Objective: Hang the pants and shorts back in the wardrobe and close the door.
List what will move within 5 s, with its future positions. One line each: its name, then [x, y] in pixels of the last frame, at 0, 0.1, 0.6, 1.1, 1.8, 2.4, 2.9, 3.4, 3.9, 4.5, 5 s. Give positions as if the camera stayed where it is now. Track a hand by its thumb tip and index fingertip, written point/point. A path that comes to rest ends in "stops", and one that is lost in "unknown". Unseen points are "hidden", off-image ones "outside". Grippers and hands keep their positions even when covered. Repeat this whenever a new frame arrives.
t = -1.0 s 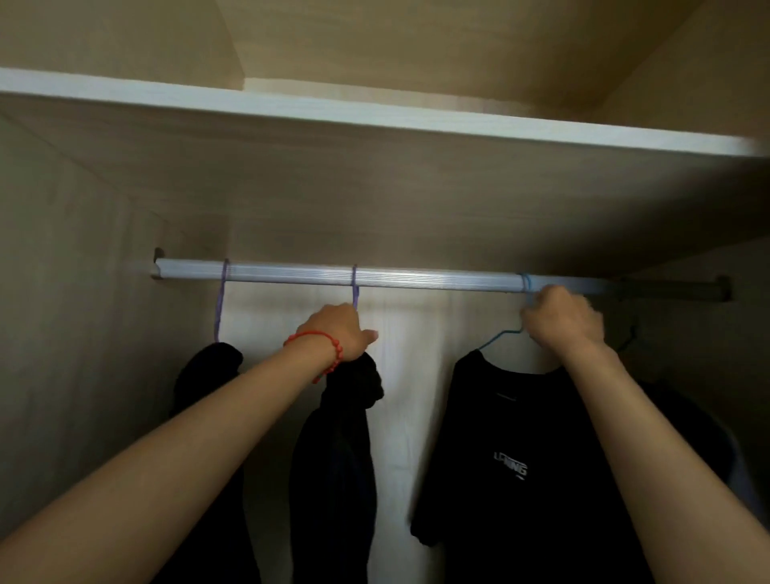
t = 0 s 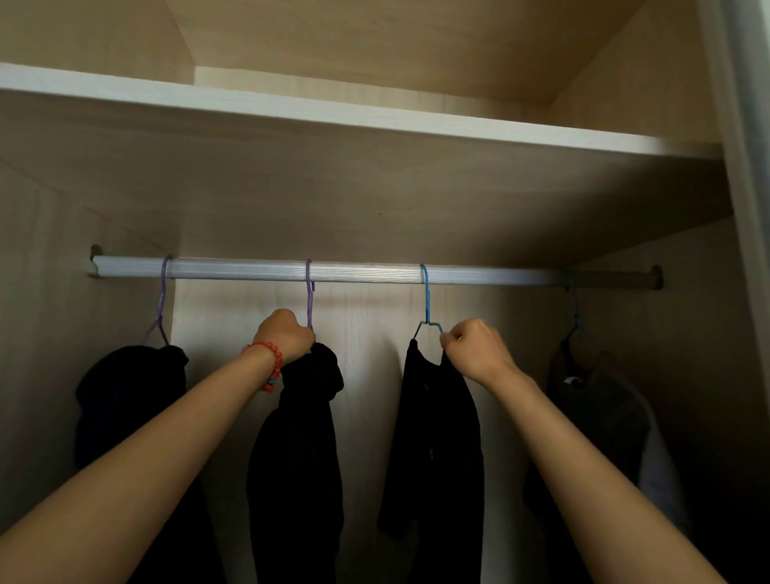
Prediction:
black T-shirt on blue hanger: [436, 458] [434, 458] [434, 458] [434, 458] [461, 458] [455, 474] [455, 474] [455, 474] [455, 474] [455, 474] hidden
grey garment on blue hanger: [614, 452] [614, 452] [583, 463] [563, 465] [587, 499] [587, 499] [587, 499] [587, 499] [587, 499] hidden hidden
black shorts on purple hanger: [297, 464] [294, 463] [302, 457] [303, 460] [300, 462] [302, 467] [316, 470] [327, 491] [323, 517] outside hidden
white sliding wardrobe door: [752, 157] [752, 157] [752, 157] [752, 157] [752, 157] [752, 157] [752, 157] outside outside [680, 405] [326, 312]
left hand: [309, 338]/[304, 344] [309, 338]/[302, 345] [309, 335]/[307, 342] [309, 335]/[307, 344] [308, 332]/[305, 344] [309, 335]/[306, 347] [324, 336]/[324, 351] [335, 342]/[339, 342] [339, 382]/[335, 358] outside/[4, 357] unknown
right hand: [445, 334]/[452, 356] [467, 319]/[476, 343] [579, 363]/[584, 363] [541, 335]/[554, 331] [472, 351]/[472, 356] [504, 322]/[503, 328] [687, 285]/[697, 240] outside [725, 319]/outside [336, 306]/[406, 221] outside/[72, 226]

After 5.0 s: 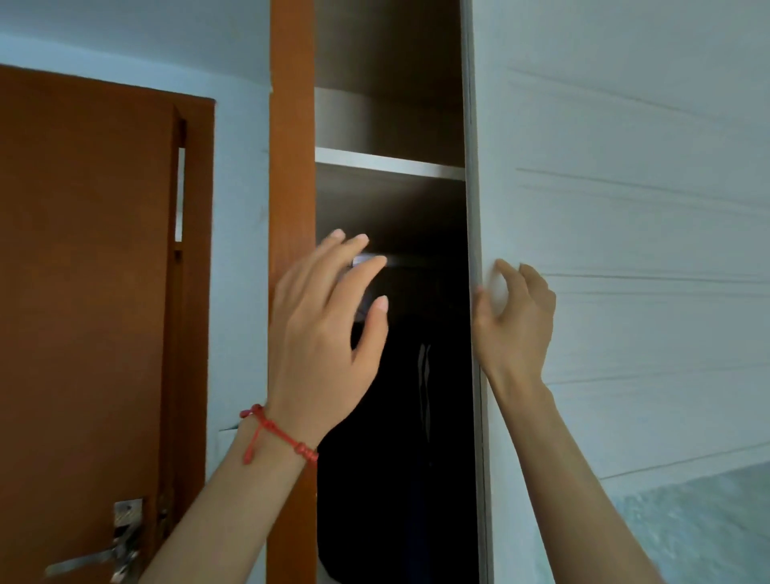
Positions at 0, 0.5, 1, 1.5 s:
white sliding wardrobe door: [626, 289] [508, 292] [482, 300] [488, 302]
left hand: [377, 289]/[377, 254] [293, 306]/[264, 252] [286, 309]/[258, 256] [289, 307]/[267, 258]
right hand: [483, 285]/[500, 256] [377, 289]/[388, 265] [357, 297]/[358, 268] [343, 300]/[342, 271]

